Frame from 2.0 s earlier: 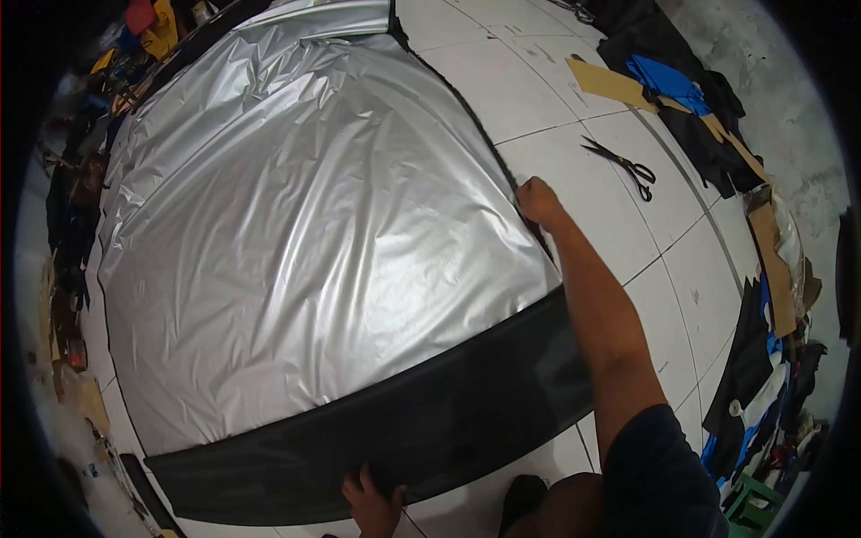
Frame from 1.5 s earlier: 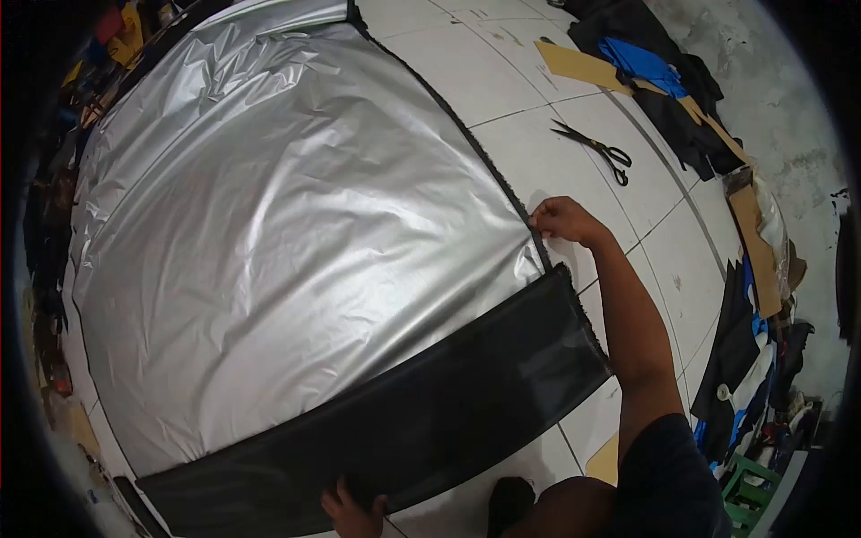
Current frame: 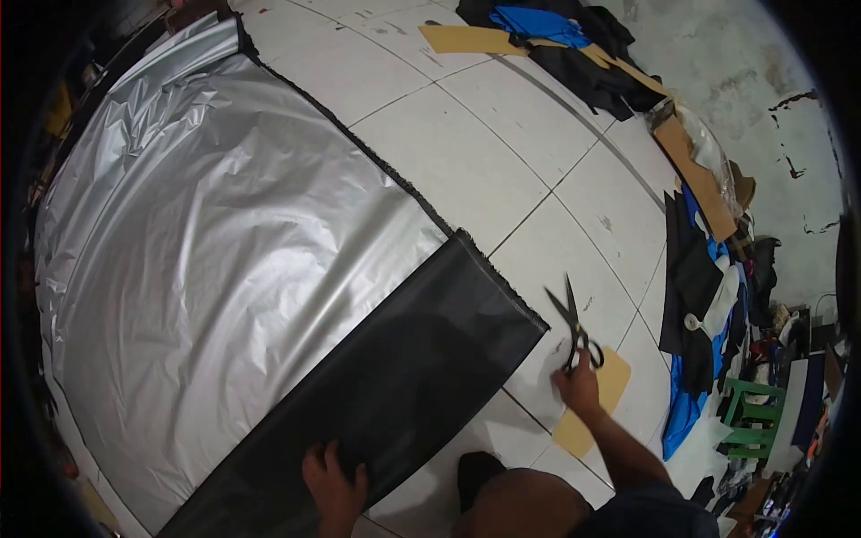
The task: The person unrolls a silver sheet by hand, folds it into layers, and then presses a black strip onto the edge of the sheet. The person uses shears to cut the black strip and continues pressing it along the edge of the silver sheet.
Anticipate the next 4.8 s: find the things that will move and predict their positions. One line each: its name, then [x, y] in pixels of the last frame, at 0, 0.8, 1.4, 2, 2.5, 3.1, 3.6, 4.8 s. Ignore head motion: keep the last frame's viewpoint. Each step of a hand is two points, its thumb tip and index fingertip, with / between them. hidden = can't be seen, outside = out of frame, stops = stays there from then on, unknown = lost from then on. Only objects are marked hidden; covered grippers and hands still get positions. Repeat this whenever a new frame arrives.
silver fabric sheet with black backing: [235, 276] [183, 332] [192, 329] [234, 266] stops
black shears: [576, 330] outside outside [569, 457] [541, 473] outside outside hidden
right hand: [558, 376]/[579, 350] [470, 290]/[488, 268] [507, 271]/[511, 264] [560, 432]/[582, 413] [565, 443]/[574, 439] [542, 527]/[539, 523] [503, 476]/[493, 471] [502, 451]/[513, 440]

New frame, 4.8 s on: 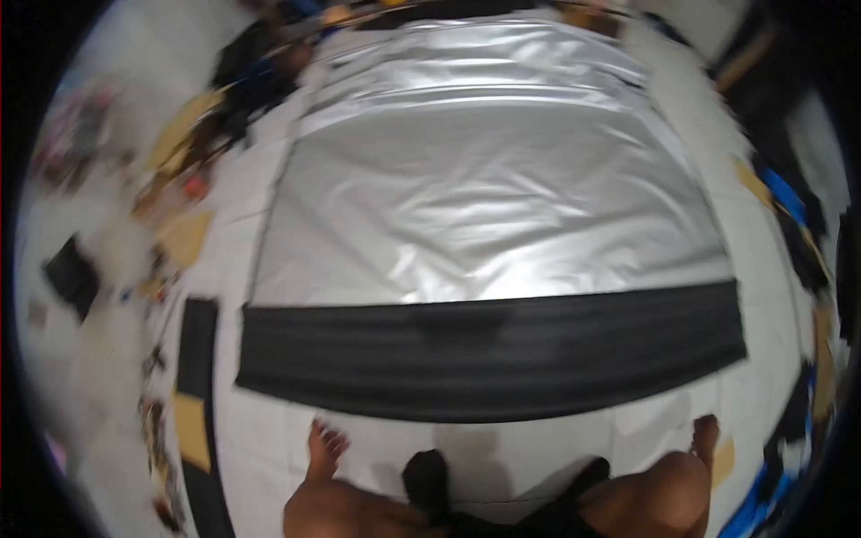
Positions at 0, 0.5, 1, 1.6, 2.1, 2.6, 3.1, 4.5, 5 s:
silver fabric sheet with black backing: [484, 222] [459, 205] [524, 229] [492, 265] [496, 267] [498, 224] [504, 207] [493, 252] [482, 225]
left hand: [314, 422]/[326, 424] [294, 402]/[296, 397] [291, 417]/[299, 413] [269, 440]/[273, 434] [249, 352]/[245, 352] [384, 410]/[363, 382] [373, 392]/[354, 368] [236, 387]/[234, 382] [380, 412]/[354, 383]
right hand: [694, 422]/[702, 419] [691, 374]/[682, 366] [689, 417]/[686, 416] [726, 405]/[722, 399] [727, 327]/[737, 318] [596, 403]/[617, 369] [609, 381]/[626, 360] [757, 348]/[751, 347] [615, 396]/[632, 371]

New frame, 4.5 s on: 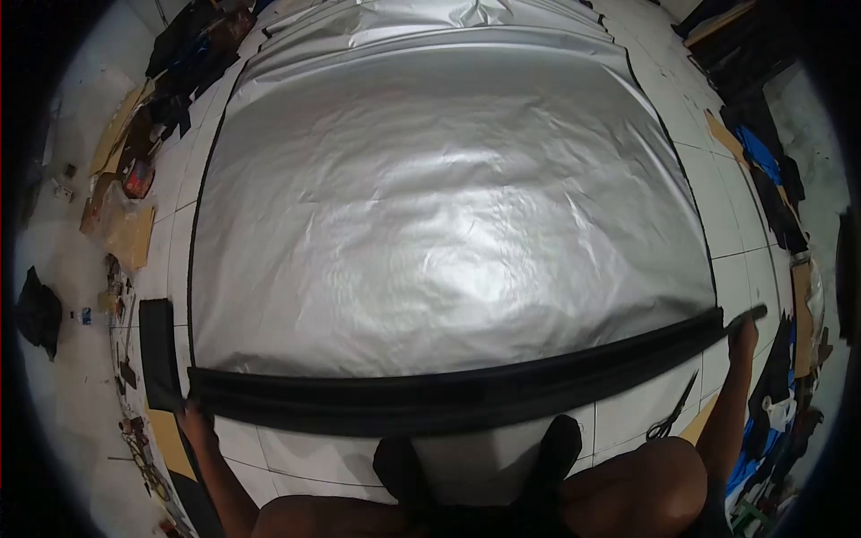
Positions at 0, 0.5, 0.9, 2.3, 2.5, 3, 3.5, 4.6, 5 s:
silver fabric sheet with black backing: [451, 215] [436, 184] [397, 155] [450, 195] [448, 189] [434, 191] [449, 187] [468, 208] [464, 172]
left hand: [196, 400]/[193, 393] [345, 407]/[312, 379] [338, 379]/[310, 349] [230, 415]/[230, 410] [228, 414]/[230, 409] [247, 394]/[250, 390] [261, 398]/[265, 392] [207, 359]/[191, 353] [334, 408]/[297, 386]
right hand: [746, 313]/[739, 311] [601, 369]/[619, 342] [590, 346]/[604, 318] [665, 354]/[678, 352] [650, 319]/[661, 292] [591, 287]/[593, 274] [661, 352]/[679, 347] [734, 278]/[732, 282] [594, 379]/[614, 349]

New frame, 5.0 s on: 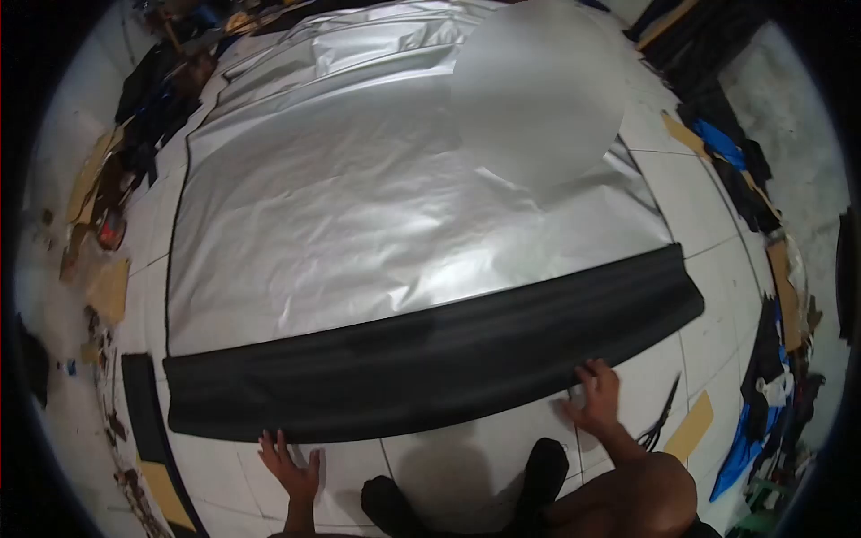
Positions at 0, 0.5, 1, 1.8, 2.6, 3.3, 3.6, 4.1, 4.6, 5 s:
silver fabric sheet with black backing: [410, 215] [448, 177] [410, 186] [359, 240] [399, 231] [405, 246] [419, 258] [408, 234] [428, 192] [443, 177]
left hand: [312, 454]/[275, 435] [317, 437]/[284, 415] [234, 428]/[240, 417] [201, 457]/[202, 451] [229, 446]/[234, 450] [242, 467]/[248, 460] [226, 479]/[230, 473] [214, 389]/[191, 388] [314, 432]/[284, 409] [283, 425]/[256, 414]
right hand: [565, 401]/[582, 371] [563, 385]/[580, 356] [622, 341]/[615, 338] [616, 323]/[635, 302] [588, 318]/[596, 298] [671, 357]/[662, 359] [698, 366]/[690, 361] [662, 290]/[669, 281] [565, 382]/[583, 350] [598, 355]/[616, 346]

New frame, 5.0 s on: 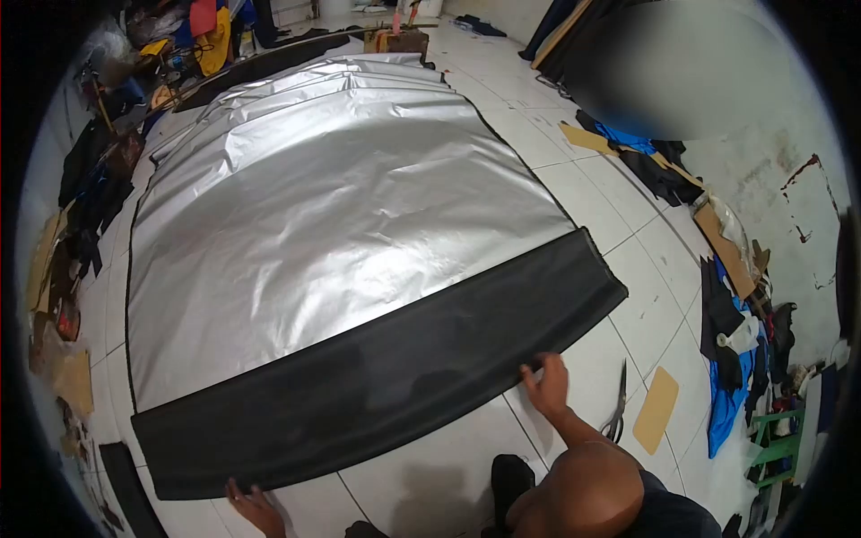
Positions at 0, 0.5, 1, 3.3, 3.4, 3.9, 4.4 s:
silver fabric sheet with black backing: [343, 242] [312, 260] [296, 313] [332, 317] [330, 309] [348, 274] [359, 256]
left hand: [256, 488]/[231, 482] [221, 497]/[225, 492] [203, 533]/[210, 534] [164, 480]/[166, 484] [186, 465]/[173, 466] [302, 497]/[265, 479] [292, 470]/[261, 451]
right hand: [522, 367]/[540, 355] [566, 341]/[562, 345] [588, 350]/[597, 334] [613, 273]/[622, 267] [577, 291]/[592, 281] [493, 418]/[498, 382] [486, 402]/[488, 365]

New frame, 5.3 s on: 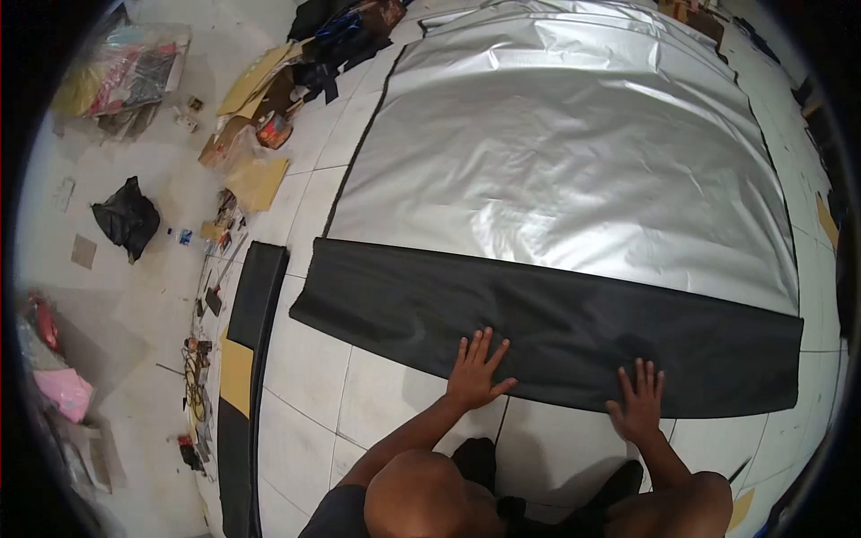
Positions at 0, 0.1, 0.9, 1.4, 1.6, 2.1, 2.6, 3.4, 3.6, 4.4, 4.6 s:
silver fabric sheet with black backing: [565, 188] [562, 187] [664, 203] [691, 220] [703, 230] [706, 238] [621, 241] [606, 264] [614, 267] [656, 202] [645, 201]
left hand: [513, 380]/[506, 340] [513, 380]/[505, 341] [385, 343]/[394, 337] [439, 325]/[426, 314] [470, 310]/[463, 292] [521, 318]/[519, 305] [355, 381]/[349, 385] [303, 377]/[303, 368] [307, 328]/[291, 318] [451, 379]/[440, 352] [374, 333]/[355, 337]
right hand: [611, 404]/[628, 371] [638, 401]/[657, 373] [741, 409]/[735, 415] [765, 436]/[759, 440] [773, 432]/[772, 439] [775, 440]/[769, 455] [720, 463]/[714, 472] [780, 457]/[778, 451] [798, 409]/[796, 407] [693, 411]/[710, 397] [716, 412]/[718, 428]

